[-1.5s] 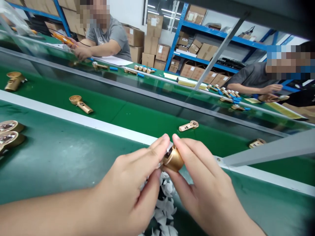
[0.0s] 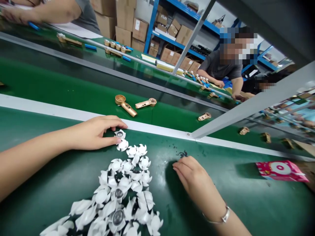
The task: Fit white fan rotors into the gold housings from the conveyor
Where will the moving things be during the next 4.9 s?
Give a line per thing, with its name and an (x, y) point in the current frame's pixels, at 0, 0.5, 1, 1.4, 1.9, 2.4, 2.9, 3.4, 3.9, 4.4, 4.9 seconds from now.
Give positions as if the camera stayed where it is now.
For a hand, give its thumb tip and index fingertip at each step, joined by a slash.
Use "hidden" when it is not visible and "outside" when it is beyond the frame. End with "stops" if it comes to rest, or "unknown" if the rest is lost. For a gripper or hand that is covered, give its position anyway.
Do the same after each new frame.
gold fan housing: (146, 103) (146, 103) (146, 103) (146, 103) (146, 103) (139, 113) (126, 133) (127, 132) (126, 132) (122, 144) (125, 102)
white fan rotor: (120, 135) (118, 134) (126, 142) (127, 142) (120, 121) (84, 82) (106, 116) (111, 118) (114, 121) (115, 145) hidden
left hand: (122, 139)/(127, 130) (117, 138)/(121, 134) (126, 153)/(132, 142) (126, 153)/(130, 143) (122, 123)/(119, 119) (87, 88)/(84, 79) (114, 128)/(118, 112) (117, 128)/(130, 111) (116, 137)/(129, 112) (116, 165)/(120, 129) (116, 156)/(130, 139)
right hand: (177, 167)/(172, 168) (177, 164)/(174, 171) (134, 143)/(132, 149) (139, 141)/(136, 147) (131, 123)/(125, 120) (115, 92)/(117, 85) (135, 131)/(138, 110) (137, 132)/(137, 110) (134, 134)/(133, 110) (130, 153)/(112, 127) (118, 98)/(121, 94)

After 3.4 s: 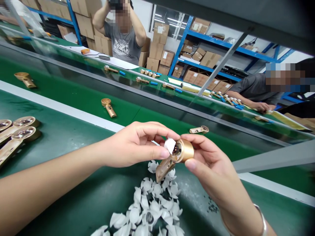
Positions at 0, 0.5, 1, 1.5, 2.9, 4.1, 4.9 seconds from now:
gold fan housing: (176, 157) (176, 157) (174, 169) (156, 121) (141, 123) stops
gold fan housing: (199, 130) (199, 130) (199, 130) (199, 130) (199, 130) (146, 113) (157, 151)
white fan rotor: (170, 146) (169, 147) (164, 168) hidden hidden hidden hidden
white fan rotor: (153, 166) (153, 166) (153, 166) (153, 165) (173, 156) (152, 127) (156, 133)
left hand: (172, 155)/(184, 141) (168, 161)/(180, 140) (167, 188)/(166, 152) (151, 174)/(163, 160) (174, 160)/(178, 148) (151, 125)/(154, 122) (163, 137)/(158, 134)
right hand: (186, 160)/(187, 140) (182, 161)/(184, 140) (179, 179)/(169, 153) (153, 118)/(155, 115) (188, 162)/(187, 170) (147, 109)/(149, 106) (165, 143)/(165, 138)

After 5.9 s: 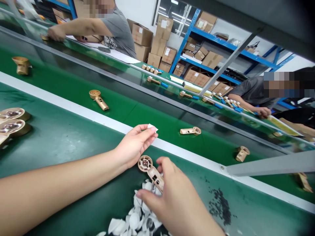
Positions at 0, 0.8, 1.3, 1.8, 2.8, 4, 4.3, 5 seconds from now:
gold fan housing: (151, 172) (196, 144) (188, 143) (182, 151) (187, 129) (130, 108) stops
white fan rotor: (153, 129) (176, 143) (174, 142) (168, 151) hidden hidden hidden hidden
white fan rotor: hidden hidden hidden hidden (146, 191) (151, 165) (167, 163) (162, 153)
left hand: (155, 128)/(151, 128) (182, 149)/(184, 132) (179, 145)/(185, 135) (182, 164)/(180, 135) (145, 209)/(155, 179) (156, 174)/(155, 165) (170, 173)/(171, 157) (165, 161)/(167, 145)
right hand: (144, 189)/(153, 167) (185, 153)/(189, 138) (182, 152)/(178, 138) (175, 163)/(174, 164) (180, 132)/(182, 127) (211, 180)/(211, 189) (187, 166)/(185, 172) (173, 166)/(166, 157)

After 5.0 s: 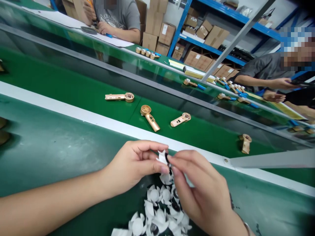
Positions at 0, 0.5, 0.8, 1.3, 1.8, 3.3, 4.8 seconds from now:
gold fan housing: (120, 97) (107, 94) (155, 110) (176, 160) (170, 151) (147, 116) (147, 116)
white fan rotor: (164, 159) (152, 148) (149, 130) (165, 154) (161, 149) hidden hidden
left hand: (168, 169)/(169, 149) (156, 161)/(159, 147) (151, 129)/(151, 124) (169, 169)/(174, 147) (163, 157)/(176, 137) (168, 159)/(166, 152) (170, 170)/(166, 155)
right hand: (177, 173)/(169, 166) (111, 91)/(114, 89) (159, 113)/(168, 88) (179, 167)/(180, 138) (172, 162)/(168, 138) (212, 169)/(214, 177) (176, 179)/(166, 169)

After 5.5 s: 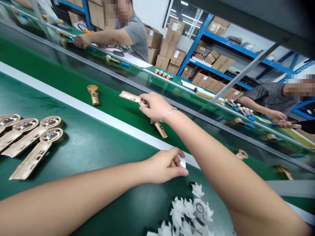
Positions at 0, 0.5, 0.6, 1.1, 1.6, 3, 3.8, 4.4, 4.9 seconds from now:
gold fan housing: (133, 98) (241, 210) (236, 201) (233, 199) (215, 169) (168, 133) stops
gold fan housing: (249, 159) (249, 159) (249, 159) (249, 159) (249, 159) (249, 159) (249, 159) (131, 107) (219, 184)
white fan rotor: (182, 162) (204, 171) (210, 180) (217, 189) (206, 162) hidden hidden hidden hidden
white fan rotor: hidden hidden hidden hidden hidden (202, 182) (204, 179) (184, 165) (191, 162)
left hand: (191, 176)/(186, 162) (213, 183)/(204, 165) (218, 197)/(212, 173) (225, 206)/(222, 185) (205, 197)/(206, 158) (211, 196)/(203, 180) (215, 195)/(203, 176) (190, 182)/(185, 161) (198, 175)/(191, 160)
right hand: (142, 109)/(142, 105) (229, 221)/(227, 200) (222, 212)/(223, 196) (218, 208)/(218, 193) (208, 169)/(214, 170) (230, 191)/(227, 195) (219, 201)/(209, 185) (135, 109)/(136, 106) (224, 186)/(221, 161)

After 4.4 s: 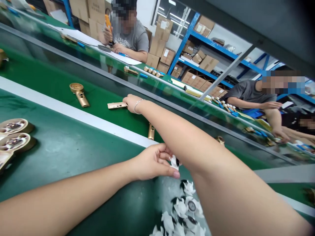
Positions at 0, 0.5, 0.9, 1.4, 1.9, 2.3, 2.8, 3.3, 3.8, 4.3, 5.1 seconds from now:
gold fan housing: (118, 105) (214, 181) (206, 175) (202, 174) (204, 178) (209, 183) (216, 184) (212, 182) (210, 185) (214, 190) (224, 194)
white fan rotor: (175, 163) (181, 159) (193, 171) (190, 165) (191, 170) (194, 174) (200, 173) (198, 172) (196, 177) (199, 182) (207, 180)
left hand: (181, 180)/(175, 158) (189, 173)/(181, 157) (202, 191)/(202, 166) (199, 178)/(199, 180) (196, 188)/(192, 159) (193, 186)/(199, 170) (197, 186)/(207, 175) (189, 186)/(197, 161) (185, 190)/(194, 174) (192, 200)/(197, 194) (207, 192)/(218, 188)
right hand: (122, 107)/(123, 103) (214, 182)/(210, 156) (199, 185)/(204, 155) (193, 184)/(200, 155) (201, 181)/(204, 163) (200, 188)/(208, 162) (205, 197)/(223, 164) (204, 187)/(220, 165) (202, 189)/(210, 165) (208, 193)/(224, 171) (208, 196)/(219, 165)

